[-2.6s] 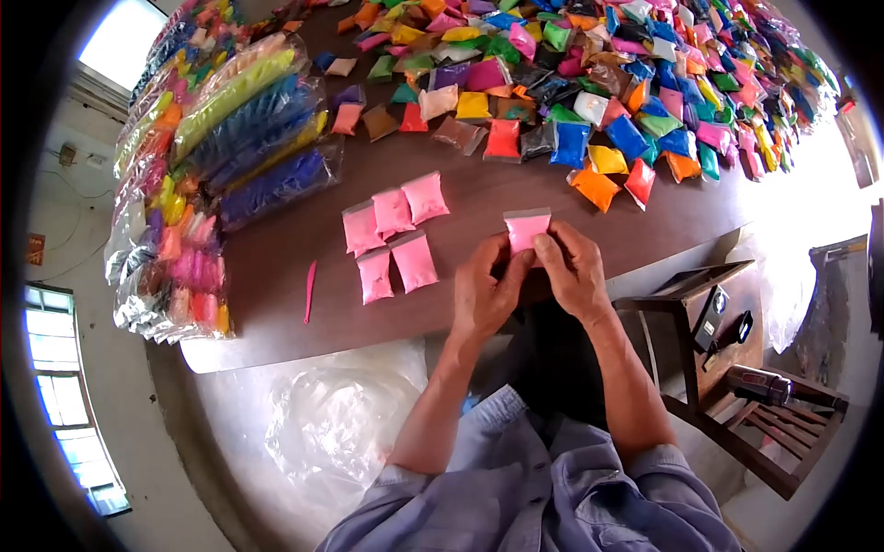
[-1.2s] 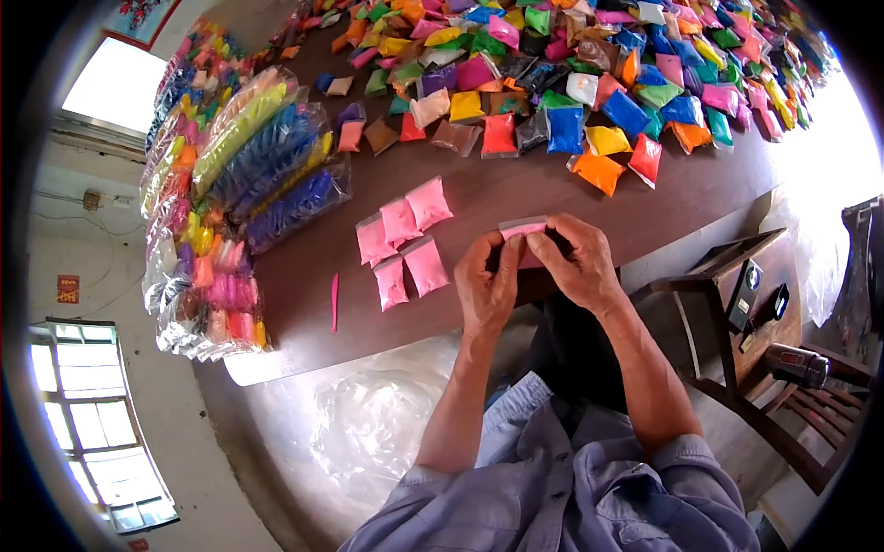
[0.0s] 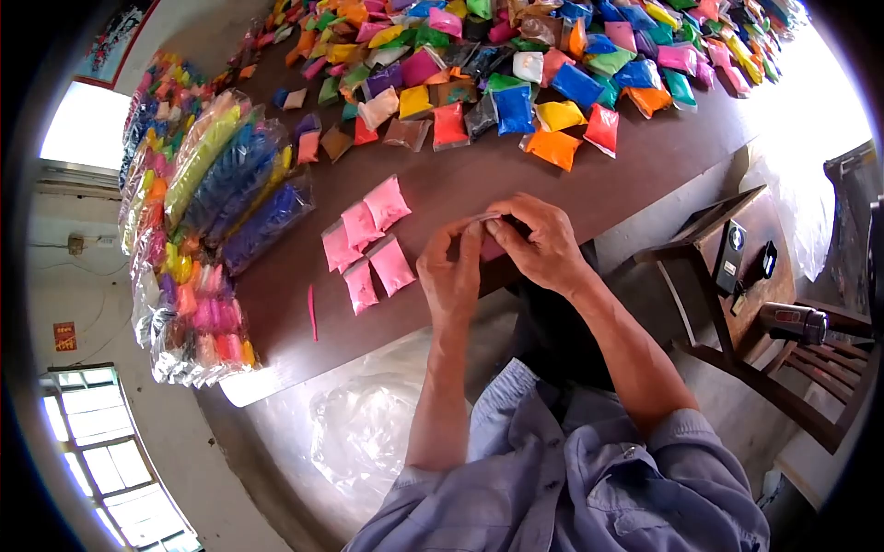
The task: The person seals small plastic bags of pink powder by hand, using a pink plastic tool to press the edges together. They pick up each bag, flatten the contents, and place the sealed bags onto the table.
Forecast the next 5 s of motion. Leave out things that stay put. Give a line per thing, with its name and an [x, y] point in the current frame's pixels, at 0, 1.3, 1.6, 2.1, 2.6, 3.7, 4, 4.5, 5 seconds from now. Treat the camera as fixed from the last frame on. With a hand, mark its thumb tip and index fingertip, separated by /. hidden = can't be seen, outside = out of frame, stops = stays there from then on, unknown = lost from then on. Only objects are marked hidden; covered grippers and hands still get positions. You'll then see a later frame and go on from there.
small bag of pink powder: [488, 237] [491, 224] [487, 224] [491, 222] [486, 236] [506, 242] [514, 242] stops
pink plastic tool: [312, 312] [312, 312] [312, 312] [312, 312] [310, 302] [487, 254] [496, 247] [506, 238] [506, 211]
left hand: [474, 226]/[471, 223] [488, 236]/[477, 228] [486, 235]/[477, 229] [495, 241]/[480, 236] [313, 309]/[305, 311] [478, 269]/[475, 267] [492, 255]/[486, 252] [501, 242]/[492, 241] [501, 216]/[497, 215]
right hand: [495, 225]/[490, 213] [502, 217]/[498, 202] [498, 219]/[496, 202] [501, 214]/[498, 197] [490, 223]/[488, 195] [520, 283]/[513, 267] [527, 287]/[522, 270] stops

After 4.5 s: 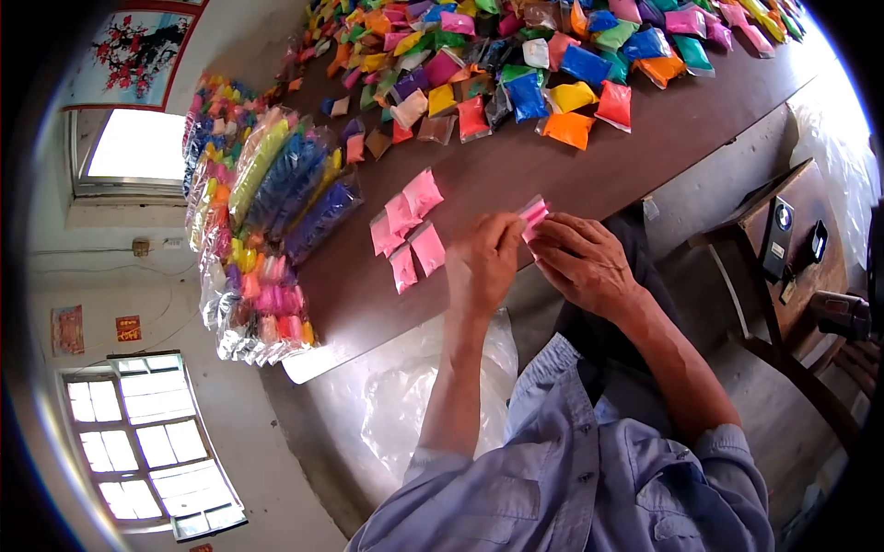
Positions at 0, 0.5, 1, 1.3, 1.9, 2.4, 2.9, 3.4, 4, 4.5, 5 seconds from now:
pink plastic tool: [526, 218] [527, 193] [521, 209] [521, 219] [523, 226] [523, 213] [518, 177] [526, 213] [534, 207] [525, 223] [523, 227]
left hand: [516, 222]/[510, 221] [518, 197]/[514, 196] [511, 209]/[505, 210] [515, 227]/[508, 228] [517, 234]/[512, 234] [513, 217]/[509, 218] [514, 183]/[506, 187] [517, 219]/[512, 221] [524, 211]/[518, 214] [523, 229]/[516, 230] [516, 233]/[510, 236]

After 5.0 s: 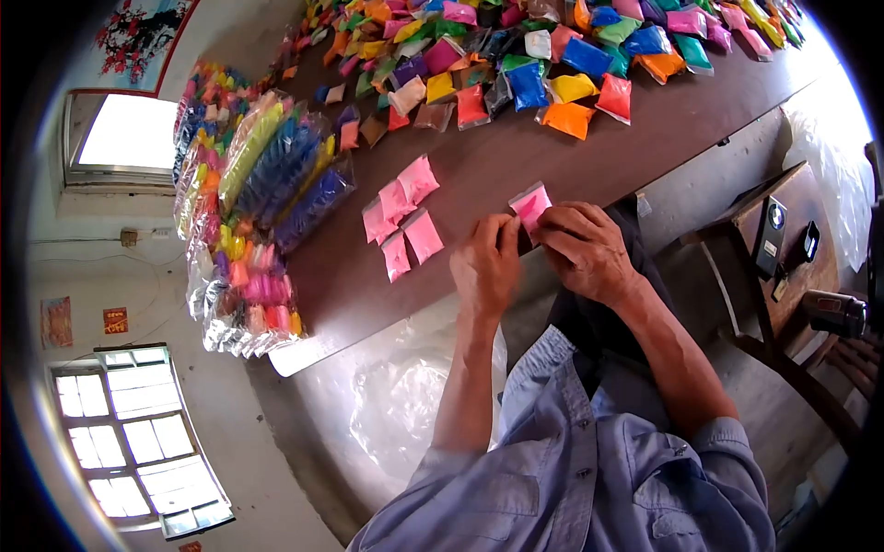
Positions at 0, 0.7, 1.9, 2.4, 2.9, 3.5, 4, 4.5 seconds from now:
pink plastic tool: [522, 214] [560, 215] [692, 220] [725, 242] [708, 228] [684, 212] [667, 211] [704, 241]
left hand: [514, 220]/[508, 223] [550, 225]/[540, 225] [684, 226]/[678, 224] [715, 246]/[710, 241] [700, 231]/[691, 231] [671, 210]/[677, 223] [653, 209]/[665, 229] [695, 246]/[688, 242]
right hand: [551, 248]/[542, 239] [596, 268]/[590, 264] [690, 293]/[690, 291] [690, 300]/[688, 296] [704, 301]/[705, 304] [704, 269]/[700, 257] [689, 296]/[691, 299] [710, 323]/[717, 329]

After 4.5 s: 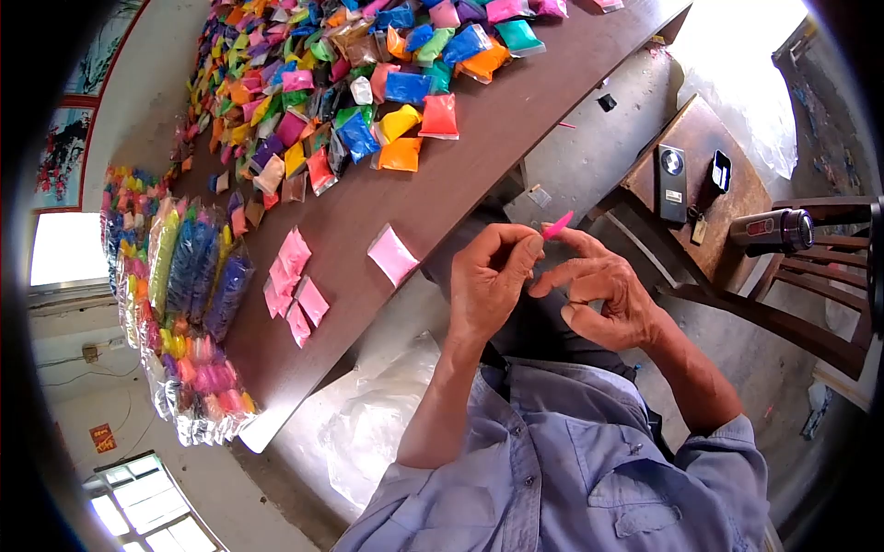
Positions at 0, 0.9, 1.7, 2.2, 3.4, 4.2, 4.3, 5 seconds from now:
pink plastic tool: [550, 232] [499, 229] [377, 264] [384, 276] [360, 251] [359, 252] [356, 250] [324, 276]
left hand: [538, 241]/[533, 238] [488, 244]/[485, 244] [370, 274]/[367, 275] [379, 285]/[375, 289] [357, 261]/[352, 265] [355, 262]/[350, 264] [351, 264]/[351, 264] [314, 279]/[325, 274]
right hand: [580, 312]/[595, 315] [559, 264]/[547, 254] [417, 276]/[397, 272] [414, 272]/[397, 265] stops

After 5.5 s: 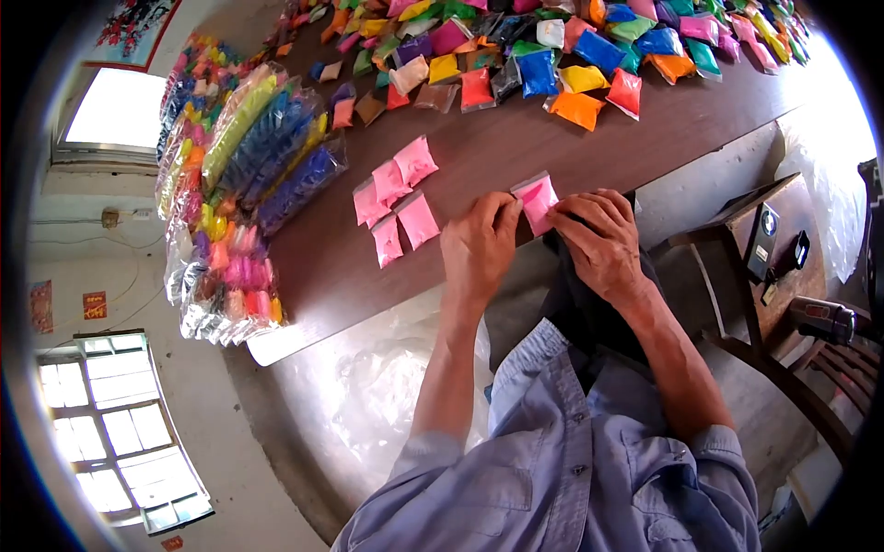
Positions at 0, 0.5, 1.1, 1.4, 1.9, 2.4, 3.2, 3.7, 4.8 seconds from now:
small bag of pink powder: [537, 203] [540, 204] [538, 204] [543, 206] [537, 204] [537, 204] [528, 208] [529, 207] [442, 204]
pink plastic tool: [522, 200] [526, 191] [530, 173] [545, 189] [525, 196] [515, 199] [495, 220] hidden [334, 258]
left hand: [519, 203]/[508, 202] [520, 196]/[514, 193] [522, 178]/[513, 183] [532, 193]/[526, 192] [518, 204]/[512, 205] [507, 208]/[500, 211] [486, 234]/[481, 238] [505, 228]/[498, 234] [333, 265]/[334, 271]
right hand: [566, 231]/[554, 218] [566, 230]/[553, 217] [568, 230]/[553, 217] [567, 229]/[553, 216] [566, 230]/[554, 216] [562, 232]/[553, 219] [548, 213]/[539, 186] [543, 218]/[540, 189] [460, 221]/[448, 209]

